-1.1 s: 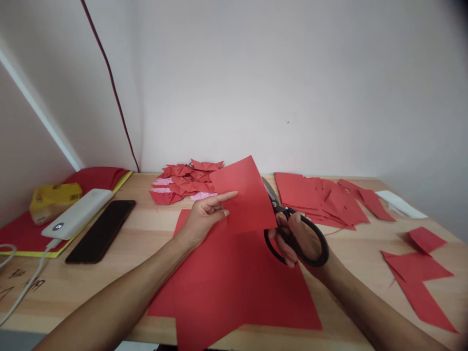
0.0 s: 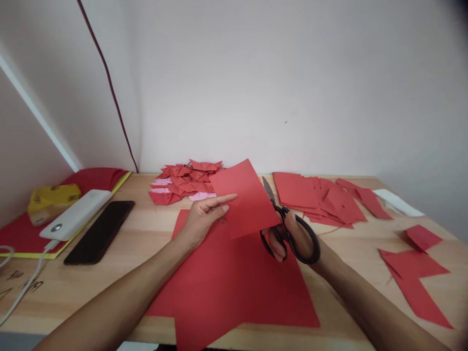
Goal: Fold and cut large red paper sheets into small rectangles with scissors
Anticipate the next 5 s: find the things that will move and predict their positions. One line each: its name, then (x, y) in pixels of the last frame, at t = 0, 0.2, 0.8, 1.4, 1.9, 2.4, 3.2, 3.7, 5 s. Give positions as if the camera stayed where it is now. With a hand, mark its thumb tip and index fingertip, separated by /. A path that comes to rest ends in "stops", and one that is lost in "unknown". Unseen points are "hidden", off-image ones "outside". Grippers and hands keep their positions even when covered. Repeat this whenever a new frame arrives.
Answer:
right hand: (289, 212)/(263, 232) (290, 210)/(264, 229) (294, 210)/(264, 233) (285, 208)/(265, 231) (292, 199)/(270, 229) (291, 199)/(269, 229) (289, 205)/(265, 235) (283, 208)/(268, 236) unknown

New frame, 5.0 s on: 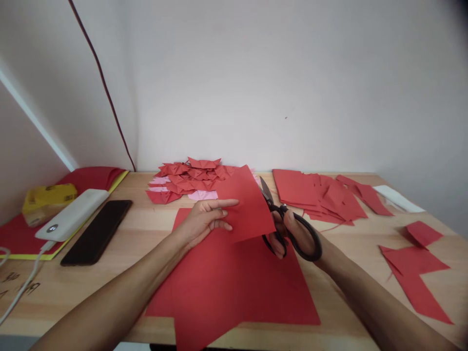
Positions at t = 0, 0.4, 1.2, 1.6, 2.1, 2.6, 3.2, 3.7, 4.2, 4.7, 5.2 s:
black-handled scissors: hidden (281, 214) (278, 224) (268, 231) (267, 235) (266, 235) (264, 235) (266, 233) (270, 230) (275, 227) (266, 231)
small folded red paper piece: (246, 203) (247, 203) (243, 199) (232, 215) (232, 214) (231, 216) (231, 218) (231, 216) (235, 205) (243, 201) (229, 215)
left hand: (228, 215)/(235, 203) (229, 215)/(235, 202) (212, 192)/(207, 179) (214, 193)/(214, 181) (211, 192)/(216, 184) (212, 194)/(217, 184) (213, 195)/(213, 182) (210, 193)/(216, 184) (202, 188)/(208, 176) (208, 190)/(203, 178) (216, 199)/(216, 175)

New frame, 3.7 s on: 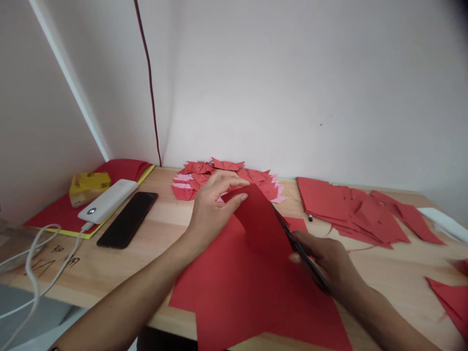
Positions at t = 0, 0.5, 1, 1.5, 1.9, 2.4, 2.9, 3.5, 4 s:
black-handled scissors: (295, 243) (300, 240) (305, 238) (294, 241) (291, 249) (305, 258) (302, 254) (300, 251) (299, 250)
small folded red paper piece: (260, 220) (265, 210) (269, 207) (258, 220) (249, 239) (260, 266) (266, 268) stops
left hand: (242, 194)/(249, 187) (234, 189)/(241, 178) (237, 191)/(232, 179) (249, 201)/(250, 177) (256, 209)/(267, 194) (263, 219)/(278, 201) (268, 224)/(286, 210) (267, 222)/(285, 209) (267, 224)/(282, 209)
right hand: (284, 253)/(302, 259) (289, 248)/(305, 257) (292, 246)/(302, 250) (285, 251)/(299, 258) (281, 262)/(295, 265) (302, 271)/(294, 274) (302, 264)/(294, 270) (294, 258)/(288, 266) (293, 259)/(299, 271)

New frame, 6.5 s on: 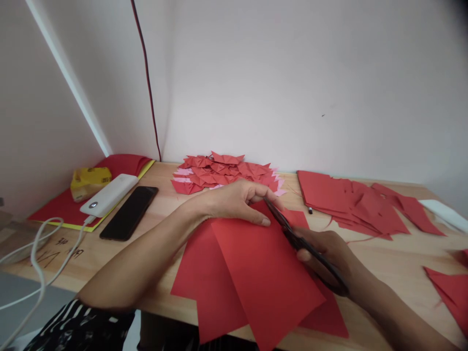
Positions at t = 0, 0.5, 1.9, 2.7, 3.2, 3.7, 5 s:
black-handled scissors: (297, 242) hidden (325, 215) (335, 205) (357, 197) hidden (372, 193)
small folded red paper piece: (265, 270) (266, 249) (272, 236) (270, 167) (278, 179) (290, 202) (301, 225)
left hand: (269, 225)/(287, 215) (264, 205)/(270, 198) (277, 202)/(276, 208) (277, 169)/(286, 177) (276, 176)/(286, 174) (277, 181)/(283, 179) (283, 184)/(290, 185)

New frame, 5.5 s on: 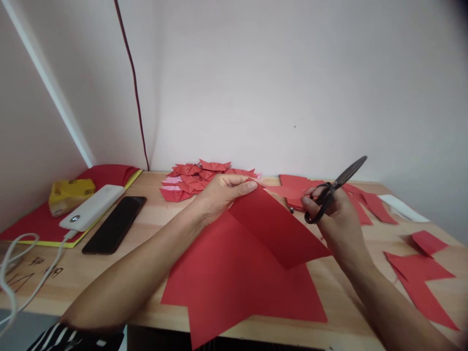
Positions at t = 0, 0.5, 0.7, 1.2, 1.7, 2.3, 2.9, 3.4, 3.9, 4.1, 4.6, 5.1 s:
black-handled scissors: (331, 190) (333, 191) (328, 192) (330, 196) (331, 193) (311, 202) (340, 186) (328, 183) (269, 191) (281, 183) (382, 181) (292, 218)
small folded red paper piece: (278, 225) (277, 225) (277, 225) (267, 217) (263, 207) (266, 219) (301, 184) (296, 188) stops
thin red paper sliver: hidden hidden hidden hidden hidden hidden hidden hidden hidden (270, 183) (315, 207) (375, 238)
left hand: (260, 183)/(266, 185) (259, 183)/(265, 184) (258, 184)/(265, 184) (249, 176)/(252, 179) (245, 178)/(248, 184) (247, 185)/(254, 179) (237, 188)/(246, 186) (238, 190)/(247, 190) (233, 190)/(242, 191) (232, 190)/(241, 189) (228, 241)/(229, 223) (224, 250)/(220, 242)
right hand: (301, 195)/(316, 198) (302, 195)/(317, 198) (296, 197)/(311, 200) (296, 202)/(309, 201) (299, 199)/(307, 202) (294, 211)/(305, 211) (325, 193)/(330, 197) (321, 190)/(326, 191) (272, 194)/(276, 194) (273, 185)/(281, 187) (375, 190)/(390, 195) (297, 223)/(305, 226)

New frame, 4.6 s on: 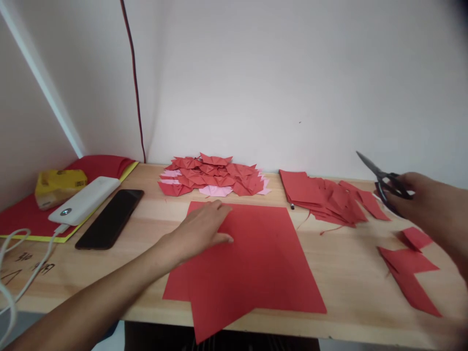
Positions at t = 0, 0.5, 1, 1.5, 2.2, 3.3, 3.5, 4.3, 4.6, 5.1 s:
black-handled scissors: (383, 179) (293, 214) (294, 217) stops
partly cut red paper sheet: (223, 270) (228, 274) (228, 275) (228, 270) (253, 264) (267, 237) (265, 236) (265, 239) stops
thin red paper sliver: (315, 203) (370, 234) stops
left hand: (231, 237)/(232, 218) (227, 245)/(223, 237) (226, 243)/(225, 237) (227, 247)/(226, 233) (210, 213)/(230, 210) (238, 238)/(238, 225) (240, 243)/(245, 214) (242, 239)/(252, 241) (244, 240)/(251, 245) (242, 240)/(248, 247)
right hand: (375, 188)/(390, 193) (298, 219)/(306, 221) (299, 220)/(305, 220) outside/(213, 292) (283, 272)/(264, 267) (289, 243)/(305, 260) (290, 246)/(305, 261) stops

